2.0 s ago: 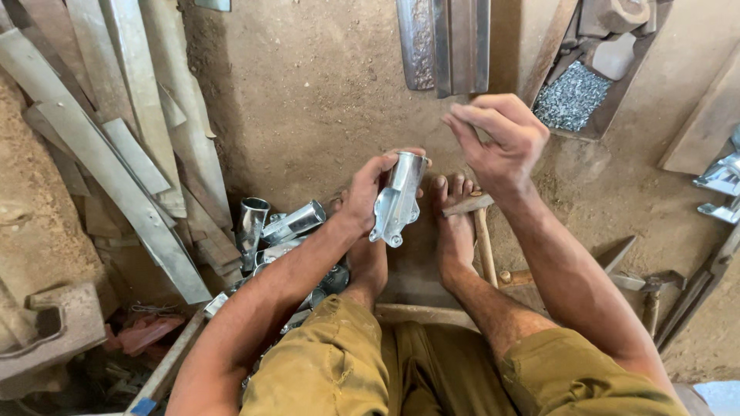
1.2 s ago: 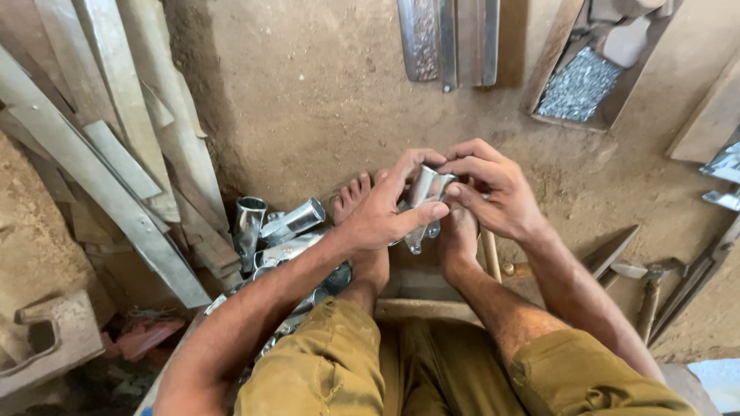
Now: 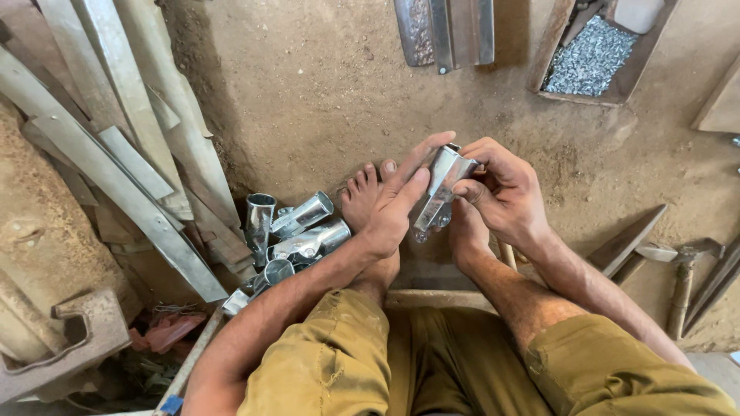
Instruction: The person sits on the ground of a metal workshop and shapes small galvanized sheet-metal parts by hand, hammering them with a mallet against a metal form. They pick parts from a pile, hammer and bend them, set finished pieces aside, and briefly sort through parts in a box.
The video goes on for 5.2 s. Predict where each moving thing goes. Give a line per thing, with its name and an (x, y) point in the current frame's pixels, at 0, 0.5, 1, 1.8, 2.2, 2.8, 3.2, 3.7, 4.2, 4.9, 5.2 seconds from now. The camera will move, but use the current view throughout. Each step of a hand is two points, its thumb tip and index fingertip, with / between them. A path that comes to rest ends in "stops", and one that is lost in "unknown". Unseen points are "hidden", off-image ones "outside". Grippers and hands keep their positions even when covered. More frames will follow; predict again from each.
wooden-handled hammer: (506, 252) (506, 252) (506, 252) (500, 194) (543, 142) (522, 120) (568, 184) (696, 154) (513, 175) (508, 198) (508, 198)
galvanized metal tube with handle strip: (441, 188) (443, 184) (443, 177) (425, 101) (427, 96) (427, 93) (428, 90) (430, 82) (429, 90) (406, 117) (426, 124)
left hand: (427, 175)/(441, 137) (431, 172)/(448, 140) (447, 189)/(448, 137) (431, 107)/(426, 53) (433, 103)/(430, 48) (435, 100)/(430, 44) (438, 95)/(436, 36) (443, 85)/(443, 21) (443, 93)/(441, 25) (422, 137)/(411, 70) (438, 138)/(437, 95)
right hand: (453, 188)/(459, 172) (455, 187)/(460, 167) (455, 182)/(460, 161) (453, 172)/(461, 160) (552, 198)/(563, 190) (529, 175)/(534, 172) (546, 176)/(557, 178) (467, 170)/(468, 160) (520, 199)/(538, 197) (588, 68)/(597, 65) (597, 56)/(595, 59)

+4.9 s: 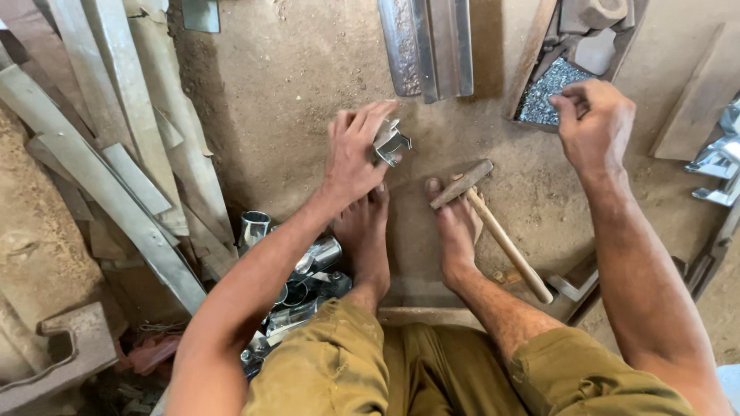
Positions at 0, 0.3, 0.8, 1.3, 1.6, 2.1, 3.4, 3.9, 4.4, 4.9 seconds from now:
wooden-handled hammer: (486, 217) (486, 217) (486, 217) (486, 217) (486, 217) (486, 217) (509, 152) (519, 161) (487, 132) (502, 146)
galvanized metal tube with handle strip: (391, 143) (409, 149) (406, 157) (405, 160) (407, 161) (407, 160) (397, 117) (399, 114) stops
left hand: (406, 161)/(396, 101) (421, 163)/(419, 123) (418, 159)/(416, 132) (406, 154)/(430, 124) (409, 155)/(432, 122) (417, 163)/(427, 131) (400, 114)/(400, 104) (401, 108)/(402, 102) (399, 113)/(399, 102) (400, 117)/(399, 100)
right hand: (554, 103)/(562, 101) (560, 93)/(559, 96) (436, 94)/(440, 82) (419, 164)/(412, 142) (414, 144)/(418, 126) (443, 161)/(452, 133) (517, 185)/(530, 180) (514, 185)/(530, 177) (508, 184)/(527, 180) (511, 191)/(530, 181)

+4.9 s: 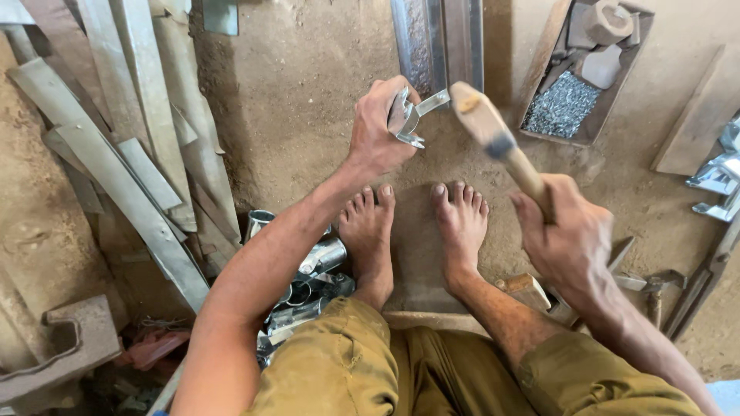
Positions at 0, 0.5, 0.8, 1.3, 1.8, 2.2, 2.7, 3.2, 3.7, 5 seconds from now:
wooden-handled hammer: (510, 156) (578, 226) (513, 205) (565, 184) (557, 177) (553, 151) (537, 113) (523, 129) (516, 101) (513, 64)
galvanized metal tube with handle strip: (408, 117) (410, 114) (396, 100) (359, 85) (389, 106) (396, 58) (429, 76) stops
left hand: (410, 124)/(410, 107) (409, 121)/(409, 105) (409, 135)/(403, 82) (371, 119)/(348, 61) (390, 139)/(397, 77) (423, 98)/(416, 35) (449, 104)/(443, 53) (446, 95)/(445, 50) (452, 100)/(447, 48) (451, 101)/(442, 50)
right hand: (517, 200)/(535, 192) (461, 172)/(469, 166) (508, 230)/(524, 230) (541, 230)/(547, 218) (542, 228)/(545, 216) (549, 207)/(552, 189) (547, 189)/(568, 148) (550, 162)/(556, 117) (550, 135)/(553, 96) (546, 132)/(560, 83)

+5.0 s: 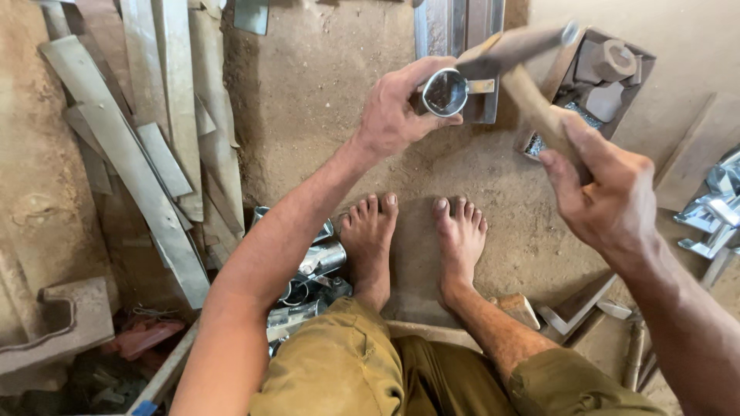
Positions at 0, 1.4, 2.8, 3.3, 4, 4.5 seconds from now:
wooden-handled hammer: (528, 92) (519, 93) (541, 230) (484, 226) stops
galvanized metal tube with handle strip: (445, 92) (443, 94) (422, 163) outside hidden hidden
galvanized metal tube with handle strip: outside outside outside outside (406, 195) (411, 211)
left hand: (462, 121)/(458, 72) (463, 122)/(460, 70) (441, 126)/(448, 132) outside (416, 173)/(424, 148) (429, 200)/(426, 169)
right hand: (550, 159)/(566, 114) (550, 152)/(560, 113) (527, 245)/(545, 231) (545, 150)/(554, 132) (582, 136)/(583, 126) (456, 130)/(465, 123)

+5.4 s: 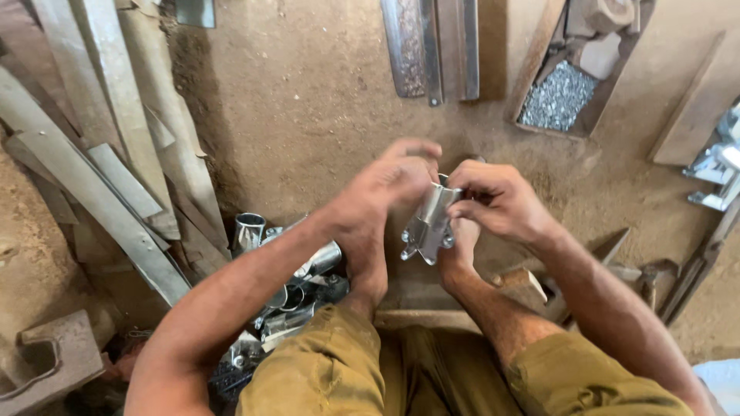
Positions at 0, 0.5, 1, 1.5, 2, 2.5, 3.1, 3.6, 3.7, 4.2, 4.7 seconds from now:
wooden-handled hammer: (474, 164) (474, 164) (474, 164) (474, 164) (480, 202) (511, 203) (530, 191) (501, 141) (525, 166) (688, 233) (490, 221)
galvanized metal tube with handle strip: (430, 222) (429, 183) (430, 181) (428, 181) (414, 164) (415, 127) (415, 123) (413, 119) (414, 118) (417, 113) (388, 129)
left hand: (423, 178)/(439, 155) (402, 162)/(429, 132) (418, 169)/(430, 135) (433, 191)/(432, 140) (420, 171)/(416, 125) (423, 134)/(416, 84) (425, 125)/(420, 73) (428, 123)/(424, 67) (428, 123)/(425, 66) (433, 115)/(431, 57) (402, 143)/(408, 96)
right hand: (447, 209)/(447, 195) (441, 175)/(446, 167) (443, 171)/(448, 157) (437, 178)/(447, 161) (474, 207)/(492, 180) (527, 244)/(539, 230) (541, 214)/(549, 202) (510, 185)/(520, 175) (506, 199)/(517, 191) (444, 189)/(445, 178) (525, 215)/(529, 206)

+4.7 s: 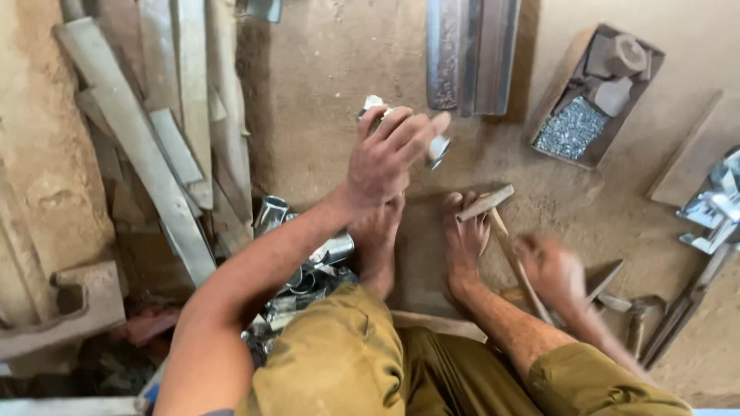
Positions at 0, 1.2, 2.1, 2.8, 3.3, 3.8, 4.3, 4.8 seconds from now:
wooden-handled hammer: (501, 231) (501, 231) (501, 231) (489, 228) (538, 183) (527, 157) (532, 171) (535, 177)
galvanized metal tube with handle strip: (416, 136) (435, 167) (425, 167) (429, 112) (426, 128) stops
left hand: (427, 152)/(441, 109) (433, 163)/(450, 140) (436, 162)/(450, 141) (432, 116)/(438, 99) (435, 139)/(437, 123) (428, 134)/(435, 116) stops
right hand: (526, 237)/(531, 230) (465, 122)/(479, 111) (433, 139)/(433, 135) (489, 262)/(496, 261) (536, 231)/(539, 227) (528, 210)/(537, 214) (528, 215)/(538, 218) (530, 216)/(542, 219)

